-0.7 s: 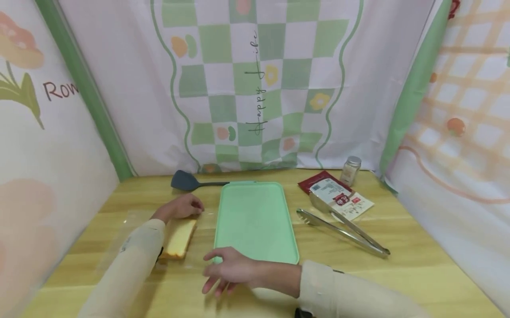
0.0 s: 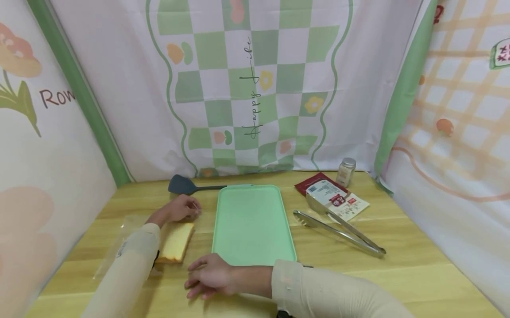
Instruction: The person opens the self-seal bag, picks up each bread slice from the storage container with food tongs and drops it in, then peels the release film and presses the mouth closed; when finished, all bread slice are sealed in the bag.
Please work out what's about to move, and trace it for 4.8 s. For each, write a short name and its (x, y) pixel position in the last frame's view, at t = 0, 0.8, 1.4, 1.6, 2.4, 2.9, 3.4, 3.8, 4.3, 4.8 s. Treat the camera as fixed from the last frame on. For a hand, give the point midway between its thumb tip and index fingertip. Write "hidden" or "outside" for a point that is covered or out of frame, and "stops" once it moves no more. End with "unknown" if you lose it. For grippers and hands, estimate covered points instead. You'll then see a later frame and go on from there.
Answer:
clear self-seal bag with bread slices: (171, 242) (173, 241) (188, 236) (206, 233) (269, 238) (274, 228) (281, 232) (289, 248) stops
left hand: (210, 211) (208, 209) (200, 191) (200, 189) (226, 194) (241, 190) (242, 196) (242, 207) (243, 218) (241, 212)
right hand: (198, 275) (199, 268) (230, 249) (249, 237) (321, 184) (326, 185) (332, 194) (344, 196) (351, 195) (348, 191)

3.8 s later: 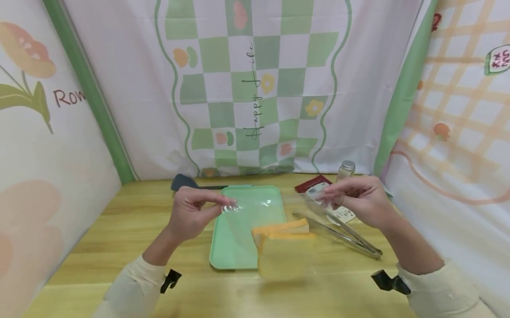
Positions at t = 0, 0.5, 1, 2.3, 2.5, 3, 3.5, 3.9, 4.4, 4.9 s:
clear self-seal bag with bread slices: (279, 240) (281, 239) (281, 240) (273, 227) (271, 223) (264, 223) (264, 219) (268, 223) (263, 220) (259, 232)
left hand: (239, 204) (239, 214) (237, 208) (241, 199) (240, 196) (236, 188) (237, 189) (236, 190) (231, 192) (217, 199)
right hand: (338, 195) (344, 195) (342, 191) (324, 188) (324, 183) (316, 184) (314, 186) (319, 176) (315, 186) (314, 194)

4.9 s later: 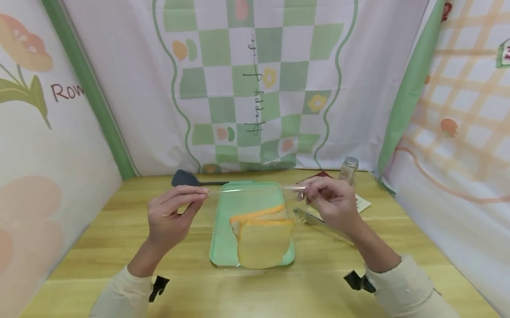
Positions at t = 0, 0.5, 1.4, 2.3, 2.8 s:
clear self-seal bag with bread slices: (260, 231) (243, 230) (173, 248) (178, 227) (180, 228)
left hand: (216, 197) (198, 200) (123, 205) (151, 184) (165, 191)
right hand: (317, 192) (297, 194) (230, 210) (220, 188) (223, 195)

